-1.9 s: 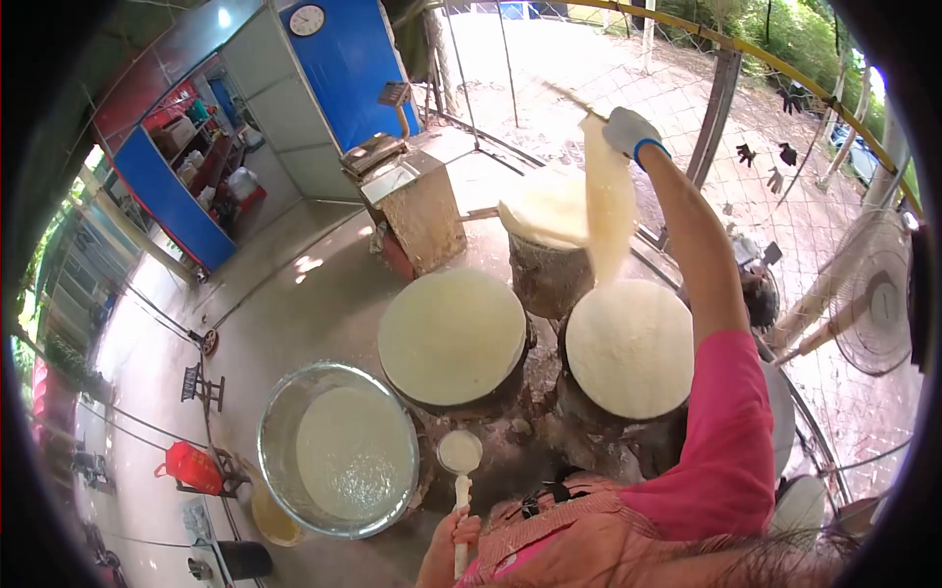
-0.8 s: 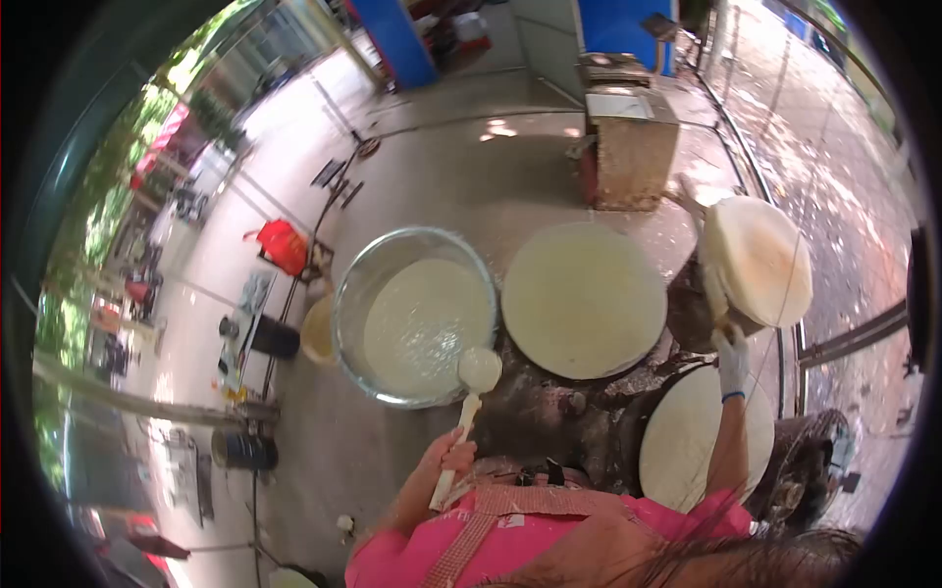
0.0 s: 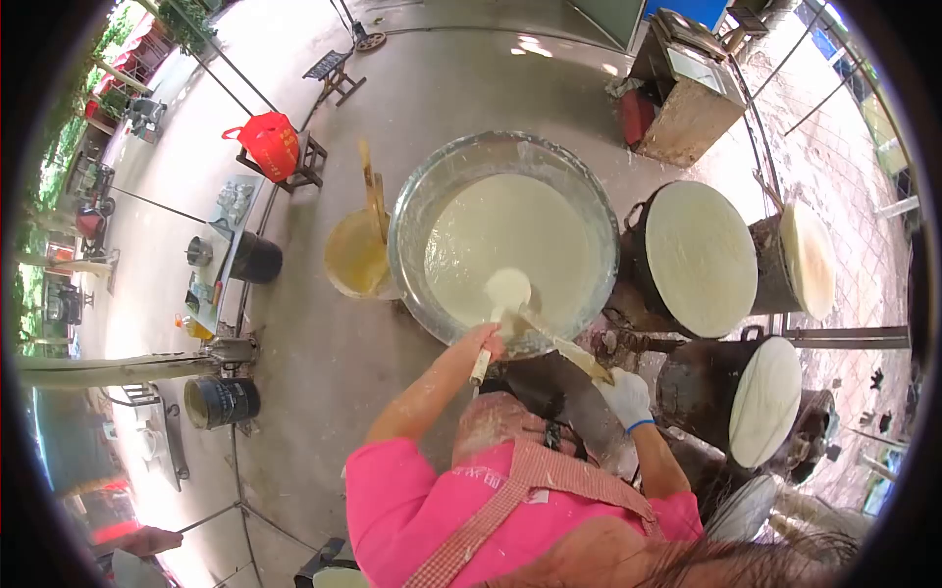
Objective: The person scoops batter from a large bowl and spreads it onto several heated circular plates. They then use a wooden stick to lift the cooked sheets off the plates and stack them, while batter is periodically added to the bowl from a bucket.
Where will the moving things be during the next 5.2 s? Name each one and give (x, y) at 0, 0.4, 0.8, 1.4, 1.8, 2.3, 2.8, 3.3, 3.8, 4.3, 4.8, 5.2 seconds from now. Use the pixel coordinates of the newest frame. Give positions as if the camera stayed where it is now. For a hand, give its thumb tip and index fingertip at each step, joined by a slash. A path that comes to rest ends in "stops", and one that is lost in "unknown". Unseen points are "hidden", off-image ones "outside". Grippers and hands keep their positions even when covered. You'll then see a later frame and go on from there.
metal ladle with batter-coated handle: (496, 318) (513, 198) (421, 99) (662, 375) (706, 523) (752, 549) (771, 527) (739, 480) (735, 479) (734, 489) (710, 482) (694, 480)
long flat wooden spreading stick: (562, 344) (669, 253) (644, 192) (650, 441) (661, 558) outside (713, 568) (726, 552) (736, 545) (736, 551) (736, 540) (740, 522)
left hand: (497, 321)/(493, 331) (501, 258)/(481, 279) (417, 198)/(406, 216) (649, 367)/(630, 382) (708, 514)/(705, 525) (737, 551)/(737, 547) (756, 525)/(773, 523) (723, 482)/(744, 477) (714, 487)/(733, 469) (715, 499)/(731, 483) (687, 501)/(701, 477) (673, 499)/(684, 480)
right hand: (598, 383)/(614, 382) (699, 337)/(719, 324) (673, 322)/(679, 306) (635, 496)/(637, 491) outside/(618, 586) outside (689, 576)/(690, 575) (708, 557)/(707, 554) (707, 564)/(707, 560) (710, 566)/(710, 563) (712, 567)/(712, 561) (710, 558)/(714, 552)

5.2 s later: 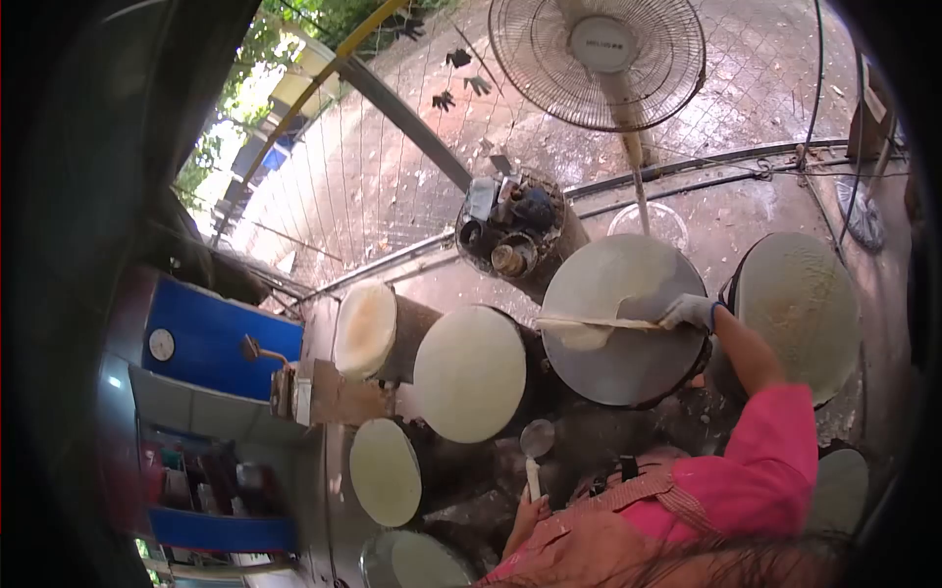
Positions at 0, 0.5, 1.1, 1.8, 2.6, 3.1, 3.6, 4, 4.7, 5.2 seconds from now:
metal ladle with batter-coated handle: (533, 469) (527, 489) (509, 502) (454, 528) (509, 511) (540, 501) (531, 503) (518, 497) (555, 392) (564, 446)
long flat wooden spreading stick: (603, 322) (618, 349) (705, 391) (610, 417) (634, 424) (700, 368) (659, 376) (657, 366) (707, 371) (628, 409)
left hand: (547, 497)/(536, 479) (541, 513)/(535, 502) (520, 523)/(515, 521) (453, 559)/(454, 566) (501, 536)/(491, 546) (534, 522)/(524, 534) (524, 527)/(513, 539) (510, 520)/(501, 530) (566, 403)/(557, 413) (562, 456)/(559, 472)
right hand: (671, 329)/(664, 323) (687, 334)/(679, 330) (776, 420)/(770, 414) (615, 456)/(622, 447) (651, 448)/(659, 437) (703, 416)/(709, 408) (681, 390)/(682, 384) (676, 411)/(679, 401) (711, 411)/(717, 410) (666, 477)/(673, 471)

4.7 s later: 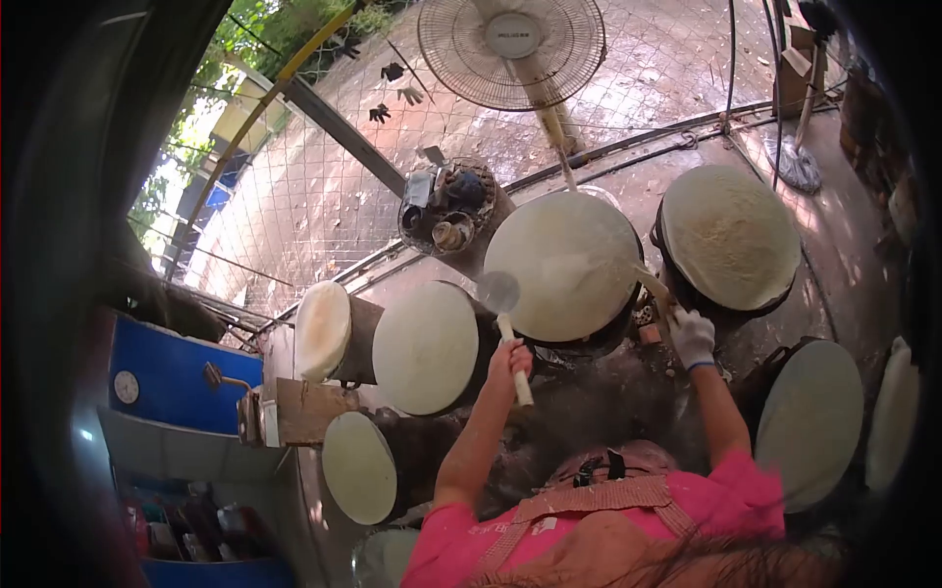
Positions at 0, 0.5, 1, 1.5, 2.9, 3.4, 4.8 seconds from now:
metal ladle with batter-coated handle: (506, 329) (526, 377) (584, 388) (588, 371) (713, 415) (545, 542) outside
long flat wooden spreading stick: (648, 285) (579, 332) (632, 290) (695, 269) hidden (681, 320) outside
thin round cooked sheet: (730, 237) (730, 237) (730, 237) (731, 233) (894, 419) stops
left hand: (518, 339)/(512, 349) (525, 389)/(526, 403) (573, 400)/(567, 420) (577, 383)/(562, 396) (701, 422)/(700, 431) (552, 554)/(561, 548) outside
right hand: (662, 321)/(668, 320) (636, 391)/(641, 383) (692, 358)/(704, 348) (742, 285)/(744, 278) unknown

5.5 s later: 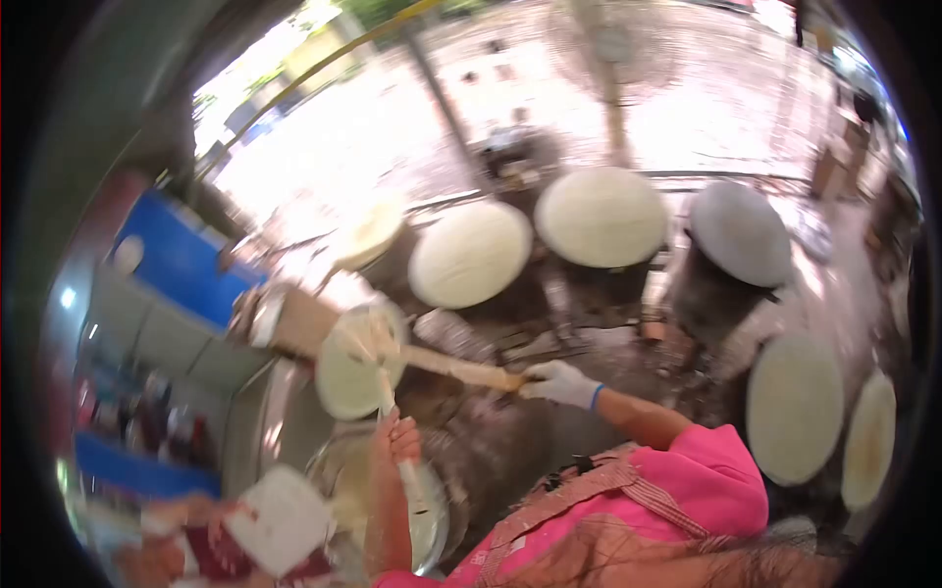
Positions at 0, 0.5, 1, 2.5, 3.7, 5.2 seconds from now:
metal ladle with batter-coated handle: (387, 397) (721, 234) (741, 203) (669, 216) (637, 231) (582, 244)
long flat wooden spreading stick: (456, 369) (791, 314) (793, 269) (755, 232) (735, 213) (702, 250)
left hand: (395, 408)/(396, 427) (715, 244)/(712, 248) (734, 217)/(739, 200) (660, 239)/(662, 219) (642, 256)/(625, 238) (570, 266)/(576, 254)
right hand: (532, 392)/(530, 388) (797, 369)/(798, 376) (791, 291)/(789, 291) (768, 264)/(766, 265) (773, 249)/(768, 249) (706, 282)/(712, 286)

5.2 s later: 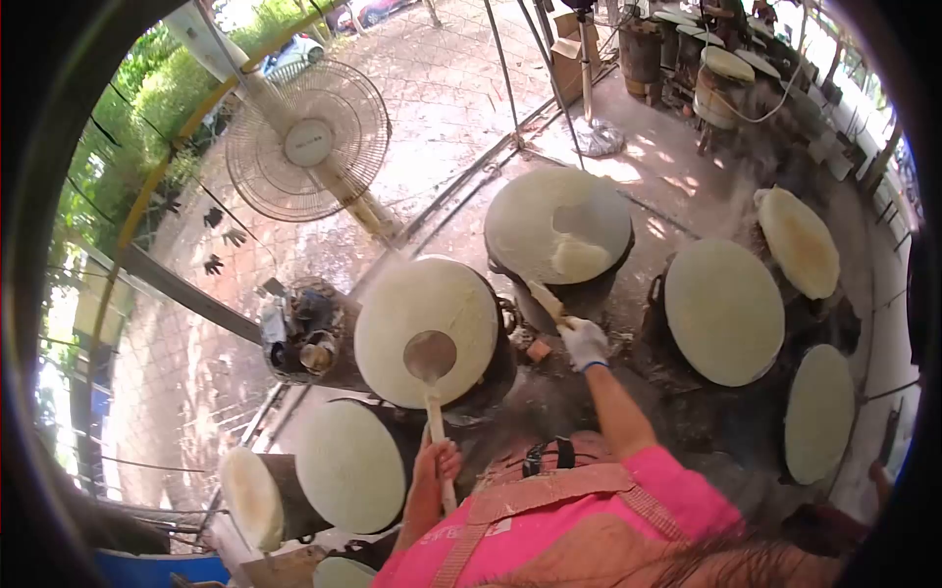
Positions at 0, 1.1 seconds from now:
metal ladle with batter-coated handle: (434, 409) (483, 372)
long flat wooden spreading stick: (542, 297) (602, 279)
left hand: (445, 443)/(437, 420) (480, 402)/(472, 414)
right hand: (572, 324)/(578, 319) (620, 295)/(623, 296)

